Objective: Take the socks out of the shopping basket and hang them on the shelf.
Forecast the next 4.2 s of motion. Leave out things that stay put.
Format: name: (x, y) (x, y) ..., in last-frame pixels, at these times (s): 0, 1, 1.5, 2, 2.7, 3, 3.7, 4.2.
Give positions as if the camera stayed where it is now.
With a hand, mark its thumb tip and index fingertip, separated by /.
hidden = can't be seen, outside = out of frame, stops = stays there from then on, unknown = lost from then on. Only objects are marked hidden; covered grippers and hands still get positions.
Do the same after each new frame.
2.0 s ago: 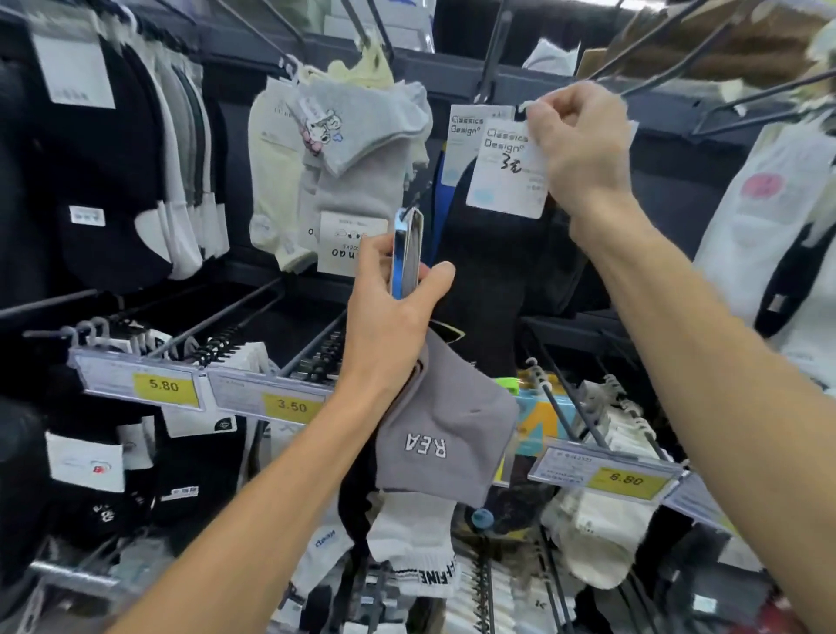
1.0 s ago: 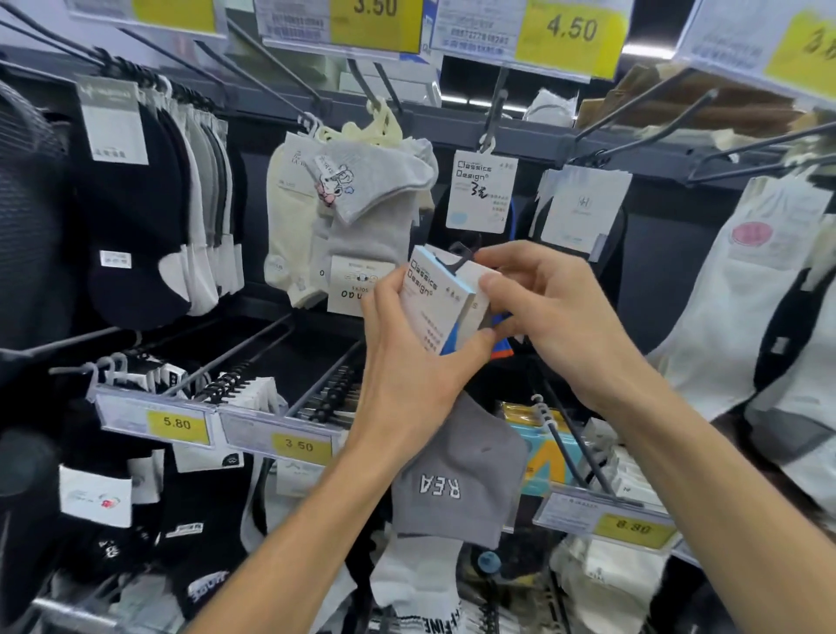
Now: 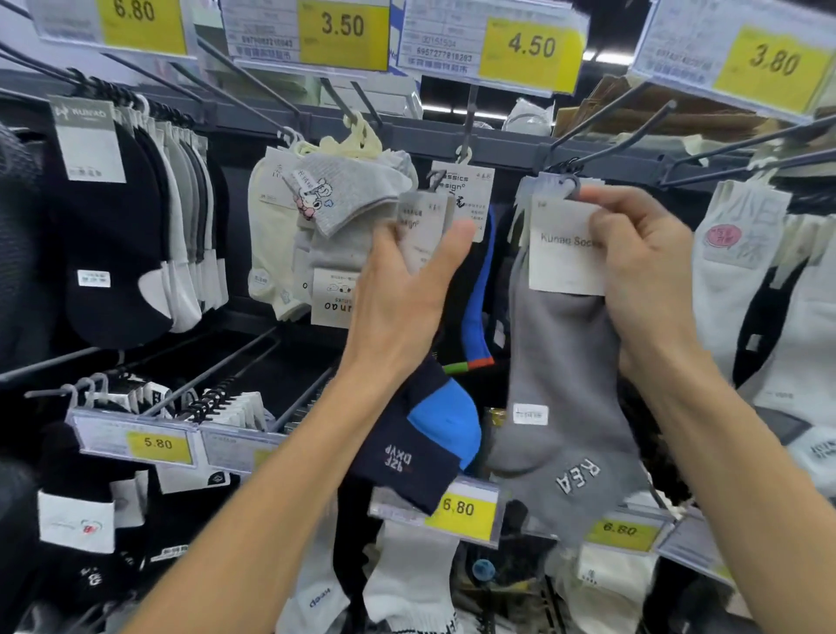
navy and blue socks: (425, 386) (456, 287) stops
gray REA socks: (564, 373) (619, 433) outside (796, 359) hidden hidden hidden hidden
left hand: (468, 228)/(430, 226) (466, 292)/(418, 212) (690, 366)/(643, 256) (695, 319)/(657, 243) unknown
right hand: (593, 217)/(566, 197) (728, 299)/(736, 266) outside outside unknown

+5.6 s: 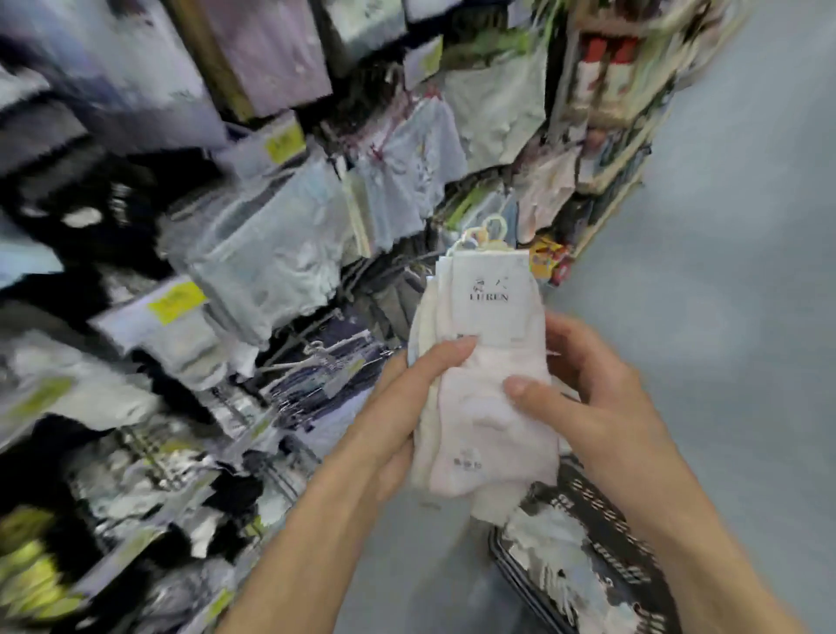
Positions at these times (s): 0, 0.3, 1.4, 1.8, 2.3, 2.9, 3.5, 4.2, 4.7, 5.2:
pale pinkish-white LUREN socks: (490, 386) outside outside outside hidden hidden hidden hidden hidden hidden
cream and pale blue LUREN ankle socks: (426, 386) outside outside outside hidden hidden hidden hidden hidden hidden
left hand: (480, 355)/(475, 340) outside/(19, 468) outside outside unknown
right hand: (511, 387)/(508, 325) outside outside outside unknown

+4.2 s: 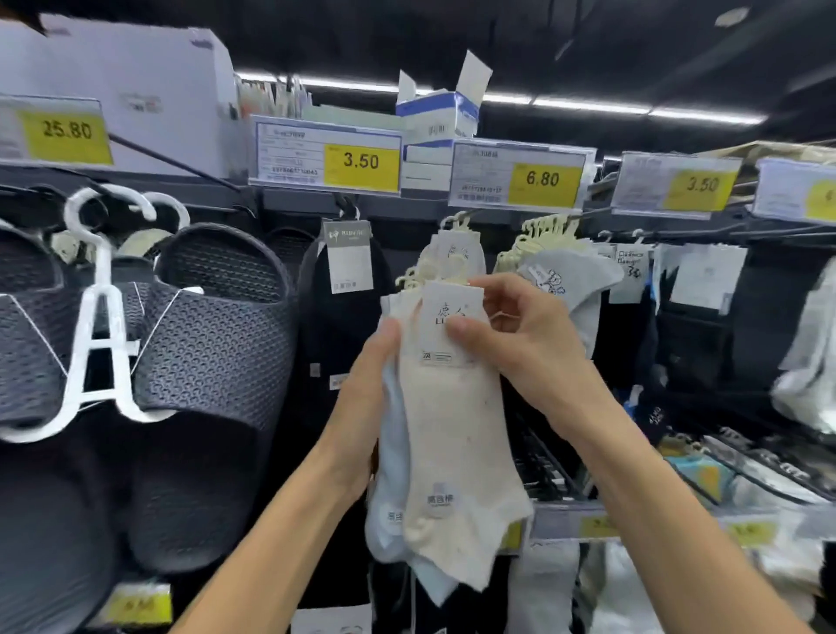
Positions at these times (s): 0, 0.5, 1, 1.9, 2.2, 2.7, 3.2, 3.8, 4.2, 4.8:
cream and pale blue LUREN ankle socks: (451, 438) (457, 433) (480, 316) (466, 320) (449, 290) (449, 290) hidden hidden hidden hidden
gray LUREN socks with pale green cuffs: hidden hidden (406, 419) (412, 421) (412, 418) (450, 404) (477, 317) (465, 257) stops
pink patterned LUREN socks: hidden hidden (442, 522) (436, 529) (437, 526) (391, 459) (415, 428) (424, 425) (438, 403) (484, 330)
light blue LUREN socks: hidden hidden hidden hidden hidden hidden hidden hidden (390, 303) (396, 347)
left hand: (400, 315)/(445, 320) (424, 315)/(423, 298) (397, 317)/(401, 307) (404, 322)/(406, 313) (411, 319)/(401, 299) (414, 319)/(410, 299) (410, 319)/(407, 293) (412, 304)/(420, 285) (407, 303)/(418, 287) (388, 299)/(393, 281)
right hand: (443, 324)/(452, 297) (465, 328)/(466, 311) (484, 248)/(487, 213) (464, 250)/(473, 208) (442, 296)/(455, 255) (462, 329)/(471, 289) (479, 251)/(486, 215) (418, 333)/(433, 280) (446, 317)/(467, 277) (493, 265)/(514, 219)

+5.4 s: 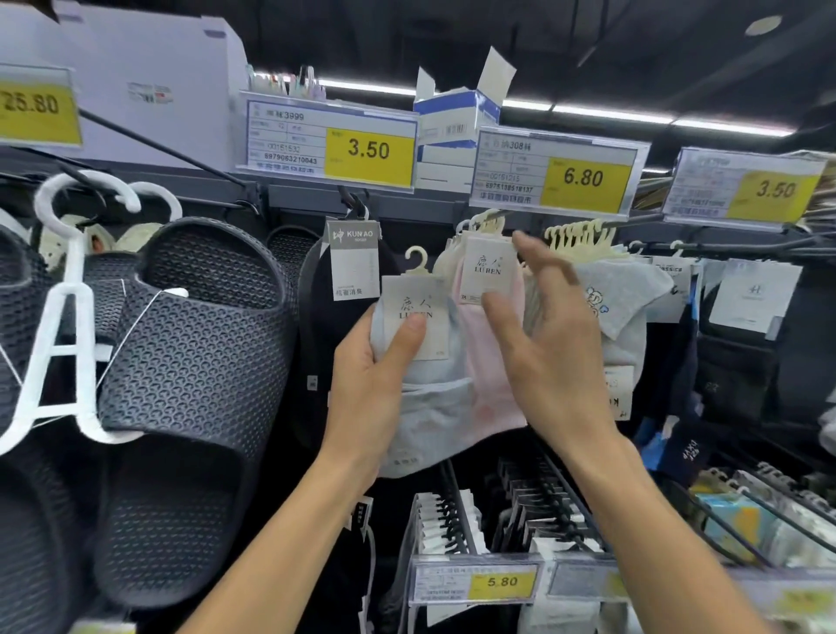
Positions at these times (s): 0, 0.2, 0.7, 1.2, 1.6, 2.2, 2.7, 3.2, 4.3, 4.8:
light blue LUREN socks: (421, 373) (445, 395) (480, 326) hidden hidden hidden hidden hidden hidden hidden
left hand: (419, 311)/(429, 293) (446, 326)/(460, 315) (452, 431)/(447, 396) outside unknown
right hand: (483, 292)/(512, 232) (468, 320)/(474, 264) (511, 282)/(516, 239) outside unknown

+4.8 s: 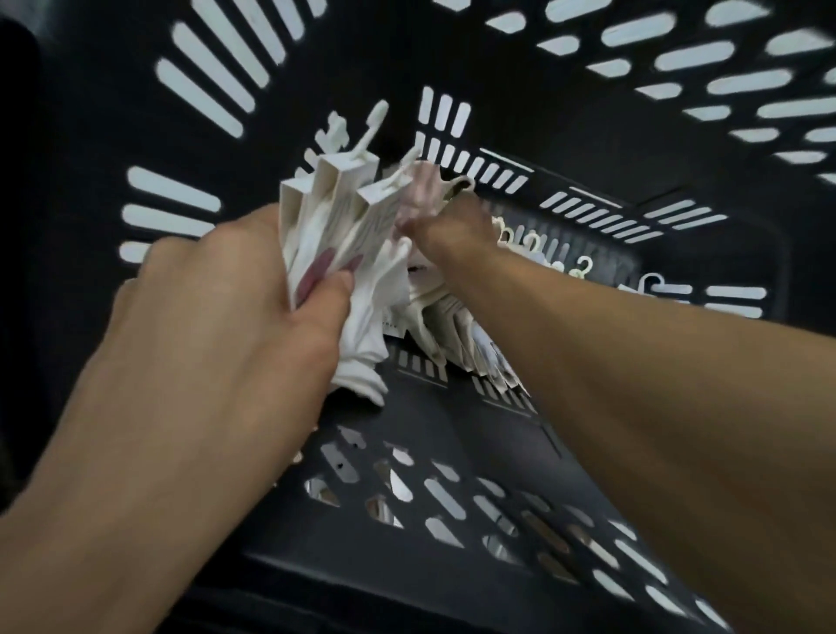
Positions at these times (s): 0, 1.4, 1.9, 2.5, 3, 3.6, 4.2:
bunch of white socks with pink stickers: (346, 255) hidden hidden (216, 170) hidden hidden hidden
cream cartoon panda socks: (431, 314) (431, 314) (443, 301) (490, 275) hidden hidden hidden
right hand: (395, 216)/(436, 211) (460, 295)/(438, 257) (425, 241)/(521, 219) (484, 227)/(530, 187) unknown

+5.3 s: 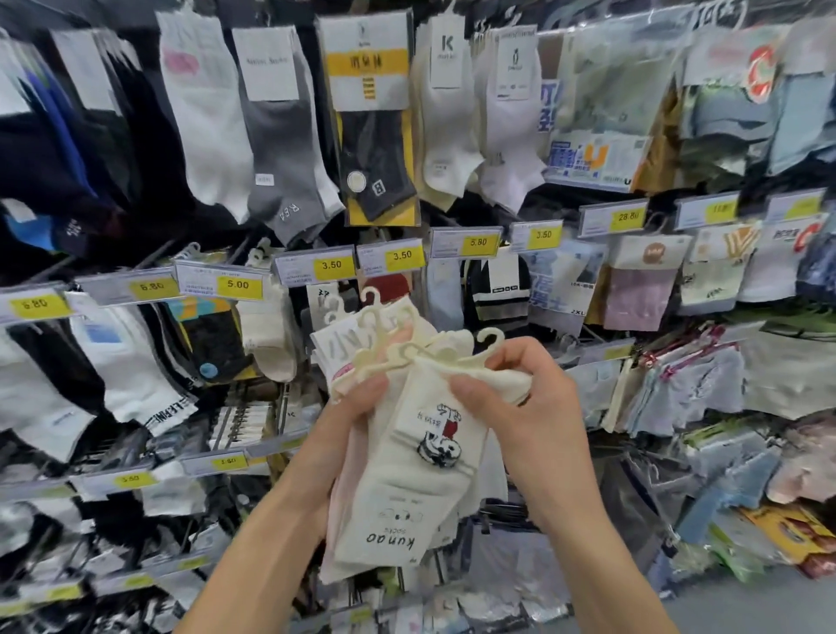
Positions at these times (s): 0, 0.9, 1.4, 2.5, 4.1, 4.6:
bunch of white socks with pink stickers: (346, 346) (409, 505) (370, 496) (281, 477) hidden hidden
pink socks on cream hanger: (346, 484) (418, 630) (386, 619) (285, 549) hidden hidden
cream cartoon panda socks: (418, 457) (488, 605) (452, 587) (328, 531) hidden hidden
left hand: (401, 376)/(430, 366) (462, 549)/(472, 529) (408, 516)/(431, 507) (305, 482)/(328, 485) unknown
right hand: (451, 379)/(478, 378) (504, 519)/(495, 496) (462, 501)/(453, 465) (337, 483)/(340, 471) unknown

